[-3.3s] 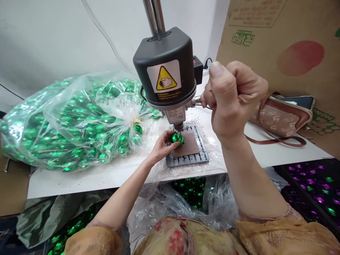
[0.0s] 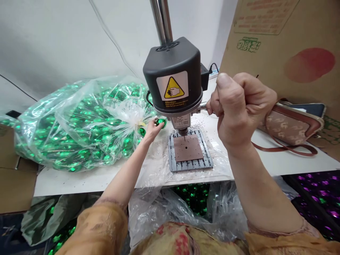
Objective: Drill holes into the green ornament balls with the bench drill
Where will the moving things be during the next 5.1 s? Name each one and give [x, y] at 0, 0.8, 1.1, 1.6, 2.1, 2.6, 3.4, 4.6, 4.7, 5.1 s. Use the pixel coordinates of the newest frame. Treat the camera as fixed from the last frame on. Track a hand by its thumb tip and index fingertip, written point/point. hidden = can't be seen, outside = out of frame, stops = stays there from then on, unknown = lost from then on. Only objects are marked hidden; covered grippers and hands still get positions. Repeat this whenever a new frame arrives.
green ornament ball: [161, 123] [183, 141] [185, 142] [185, 142] [187, 144] [187, 145] [185, 145] hidden hidden hidden
green ornament ball: [142, 132] [142, 132] [142, 132] [142, 132] [142, 132] [142, 132] [142, 132] [149, 129] [157, 132] [178, 140]
left hand: [165, 124]/[161, 121] [182, 144]/[178, 136] [185, 146]/[180, 137] [186, 147]/[180, 138] [190, 150]/[184, 139] [190, 150]/[184, 139] [190, 150]/[184, 139] [154, 129]/[153, 125] [158, 127]/[157, 124] [178, 139]/[173, 133]
right hand: [219, 76]/[232, 110] [222, 79]/[231, 111] [221, 81]/[232, 113] [223, 81]/[232, 116] [221, 84]/[233, 116] [221, 107]/[234, 130] [216, 78]/[230, 111] [220, 64]/[227, 99] [220, 65]/[227, 100] [220, 65]/[228, 103]

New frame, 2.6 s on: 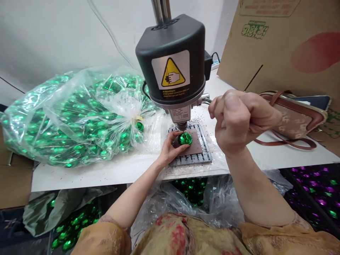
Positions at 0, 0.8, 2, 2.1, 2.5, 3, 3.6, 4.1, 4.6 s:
metal drill feed lever: [212, 103] [209, 97] [208, 97] [209, 97] [212, 97] [212, 98] [212, 102] [210, 104] [211, 107]
green ornament ball: [139, 127] [139, 127] [146, 123] [155, 127] [176, 135] [184, 138] stops
left hand: [189, 145]/[182, 134] [189, 145]/[182, 134] [152, 124]/[150, 119] [156, 122]/[154, 118] [177, 134]/[171, 128] [185, 143]/[181, 131] [190, 146]/[183, 133] stops
right hand: [226, 97]/[238, 124] [222, 62]/[235, 102] [228, 44]/[234, 88] [228, 45]/[233, 89] [228, 44]/[234, 93] [232, 48]/[236, 97] [231, 62]/[237, 107] [225, 99]/[237, 125] [218, 121]/[233, 136]

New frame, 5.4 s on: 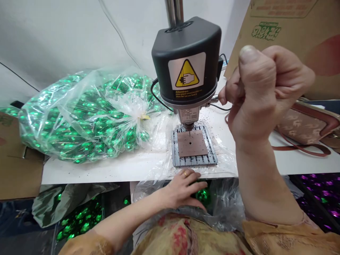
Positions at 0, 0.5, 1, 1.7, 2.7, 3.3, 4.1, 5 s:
metal drill feed lever: [222, 98] [221, 97] [225, 97] [226, 99] [225, 102] [223, 107] [223, 96] [225, 96]
green ornament ball: hidden hidden hidden [185, 138] [191, 140] [191, 140] [204, 198] hidden
right hand: [245, 49]/[250, 94] [245, 50]/[252, 99] [244, 56]/[251, 101] [246, 62]/[251, 105] [240, 101]/[245, 127] [227, 122]/[240, 139] [244, 45]/[257, 92] [244, 54]/[254, 99]

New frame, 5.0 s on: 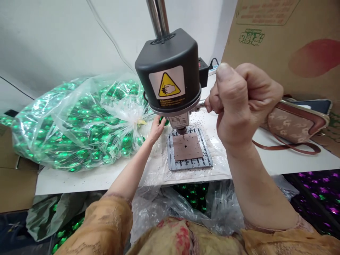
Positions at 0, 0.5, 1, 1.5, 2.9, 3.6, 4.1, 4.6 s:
metal drill feed lever: [208, 104] [209, 107] [211, 108] [211, 107] [208, 112] [207, 105] stops
green ornament ball: [164, 120] [169, 138] [181, 142] [183, 141] [186, 144] [184, 150] hidden hidden
left hand: [166, 118]/[164, 116] [164, 135]/[164, 130] [182, 142]/[178, 134] [182, 142]/[179, 134] [190, 149]/[184, 137] [190, 155]/[181, 145] [165, 136]/[168, 134] [166, 119]/[162, 116]
right hand: [220, 67]/[234, 107] [222, 67]/[234, 109] [225, 71]/[233, 110] [220, 65]/[230, 109] [216, 119]/[234, 139] [217, 56]/[233, 98] [223, 62]/[232, 103] [223, 65]/[234, 108]

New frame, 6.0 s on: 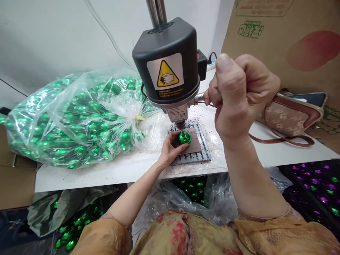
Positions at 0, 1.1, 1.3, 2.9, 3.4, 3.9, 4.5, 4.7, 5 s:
metal drill feed lever: [207, 98] [207, 104] [207, 110] [200, 95] [200, 95] [203, 99] [205, 103] stops
green ornament ball: hidden hidden hidden hidden hidden [162, 118] [160, 140] [157, 136] [170, 137]
right hand: [221, 56]/[232, 99] [213, 115]/[228, 132] [212, 121]/[227, 137] [216, 56]/[233, 98] [217, 56]/[226, 99] [219, 59]/[225, 100] [218, 61]/[225, 101] [219, 62]/[224, 102] [220, 68]/[223, 106]

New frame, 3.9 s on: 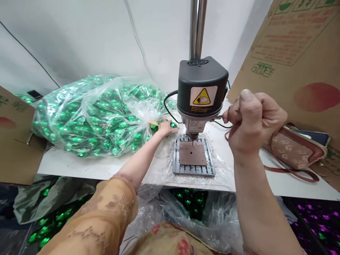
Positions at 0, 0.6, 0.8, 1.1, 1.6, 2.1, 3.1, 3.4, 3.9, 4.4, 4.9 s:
metal drill feed lever: [225, 117] [226, 120] [227, 120] [227, 121] [229, 121] [230, 121] [227, 123] [227, 123] [225, 125] [225, 122] [225, 118]
green ornament ball: [173, 126] [169, 146] [169, 141] [181, 144] [184, 142] [189, 145] [193, 149] [194, 148] [194, 149] [194, 149] [198, 203]
left hand: [178, 129]/[172, 125] [175, 149]/[168, 143] [178, 143]/[170, 133] [173, 136]/[180, 132] [184, 141]/[182, 135] [193, 149]/[188, 139] [198, 154]/[192, 143] [198, 154]/[192, 143] [199, 154]/[192, 143] [199, 153]/[191, 143] [204, 217]/[205, 201]
right hand: [244, 92]/[243, 121] [243, 94]/[242, 122] [244, 95]/[241, 122] [244, 98]/[240, 125] [245, 97]/[243, 125] [247, 98]/[247, 124] [244, 111]/[245, 134] [242, 117]/[248, 139] [238, 126]/[242, 145] [242, 108]/[247, 133] [244, 84]/[249, 112]

